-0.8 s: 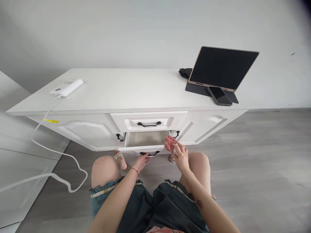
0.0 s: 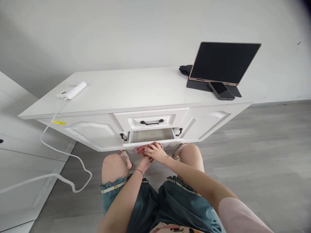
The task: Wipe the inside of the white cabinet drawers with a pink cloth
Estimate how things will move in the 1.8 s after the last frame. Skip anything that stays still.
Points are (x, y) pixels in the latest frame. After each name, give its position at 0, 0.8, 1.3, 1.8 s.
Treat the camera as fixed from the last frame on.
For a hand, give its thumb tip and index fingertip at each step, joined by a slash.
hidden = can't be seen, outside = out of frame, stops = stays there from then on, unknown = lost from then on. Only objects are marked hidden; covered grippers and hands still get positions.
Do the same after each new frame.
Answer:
pink patterned cloth: (145, 150) (170, 148) (162, 149) (151, 150)
left hand: (151, 151)/(150, 150) (150, 149)/(150, 151) (144, 155)/(142, 155) (137, 158)/(135, 157)
right hand: (149, 155)/(144, 154) (165, 147)/(169, 144) unknown

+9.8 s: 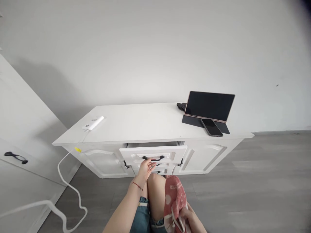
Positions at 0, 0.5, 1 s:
pink patterned cloth: (175, 203) (185, 190) (177, 151)
white drawer with black handle: (153, 155) (152, 163) (150, 167)
left hand: (151, 159)/(151, 159) (152, 168)/(151, 169) (152, 174)/(150, 175)
right hand: (180, 214)/(174, 197) (187, 191)/(188, 198) (178, 154)/(179, 144)

